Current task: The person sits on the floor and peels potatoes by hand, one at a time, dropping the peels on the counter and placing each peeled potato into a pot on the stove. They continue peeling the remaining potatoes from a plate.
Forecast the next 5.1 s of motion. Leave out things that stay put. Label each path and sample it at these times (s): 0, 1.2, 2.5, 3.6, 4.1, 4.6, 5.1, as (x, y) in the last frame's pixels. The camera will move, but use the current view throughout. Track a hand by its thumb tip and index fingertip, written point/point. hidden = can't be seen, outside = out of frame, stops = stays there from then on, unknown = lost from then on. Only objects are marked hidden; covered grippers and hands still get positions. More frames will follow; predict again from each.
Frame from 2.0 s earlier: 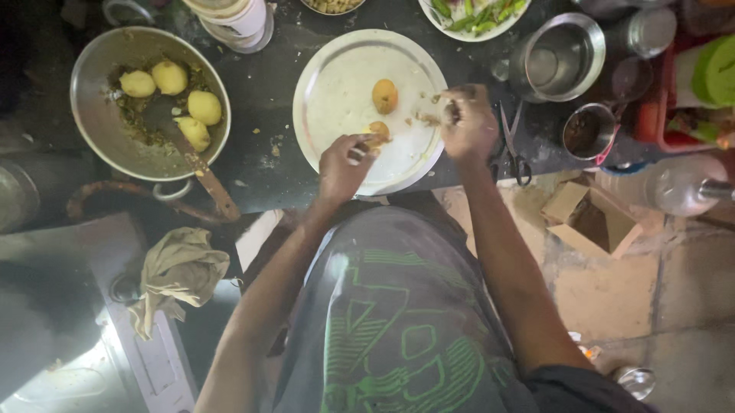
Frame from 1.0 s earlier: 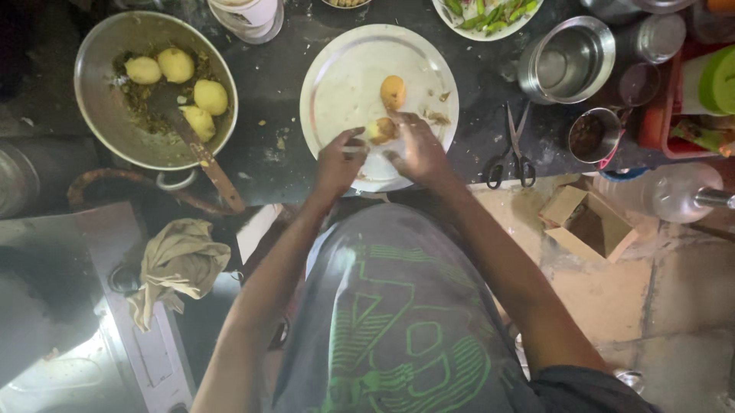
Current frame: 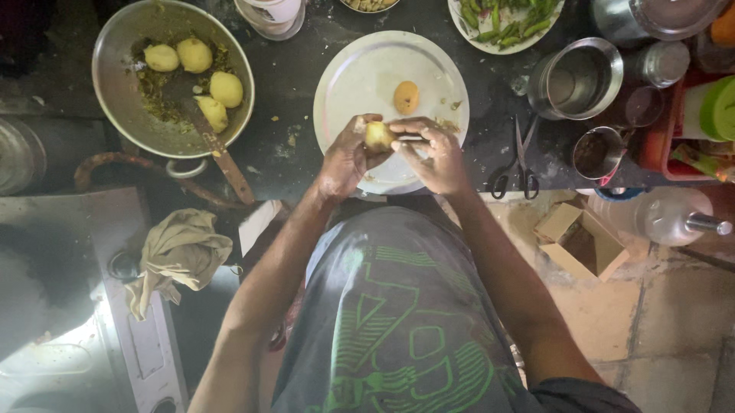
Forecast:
boiled potato: (379, 135) (385, 142) (423, 137) (427, 142) (434, 146) (431, 150) (429, 154)
left hand: (359, 119)/(386, 116) (384, 144)/(391, 111) (402, 147)/(405, 126) (396, 131)/(401, 114) (408, 150)/(410, 136) (409, 146)/(410, 132) (404, 163)/(404, 145)
right hand: (392, 146)/(391, 126) (399, 154)/(402, 141) (410, 162)/(424, 109) (418, 161)/(427, 117) (420, 164)/(429, 129) (421, 169)/(430, 132) (425, 174)/(426, 137)

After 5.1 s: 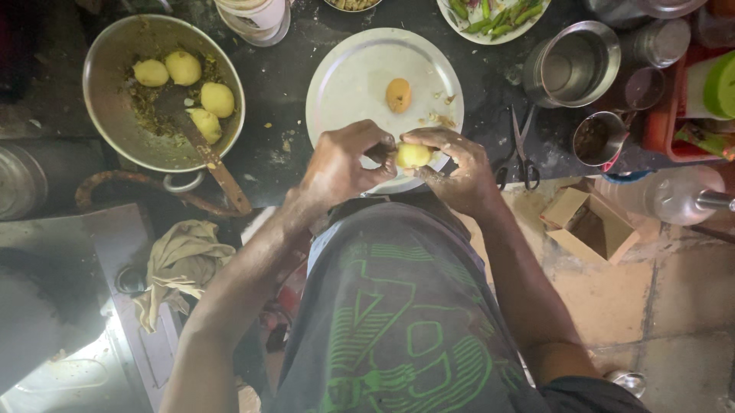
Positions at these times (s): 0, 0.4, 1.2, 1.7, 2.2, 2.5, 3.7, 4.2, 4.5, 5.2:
left hand: (389, 164)/(388, 147) (382, 135)/(384, 136) (399, 173)/(401, 152) (402, 169)/(401, 148) (399, 154)/(392, 146) (382, 140)/(380, 140) (402, 155)/(397, 144) (394, 145)/(394, 141) (394, 156)/(392, 143) (392, 167)/(390, 146)
right hand: (411, 173)/(409, 138) (414, 168)/(422, 140) (417, 166)/(419, 111) (418, 176)/(415, 116) (407, 178)/(434, 131) (419, 169)/(426, 127) (416, 164)/(426, 122) (425, 159)/(422, 116) (416, 168)/(424, 121) (411, 175)/(411, 129)

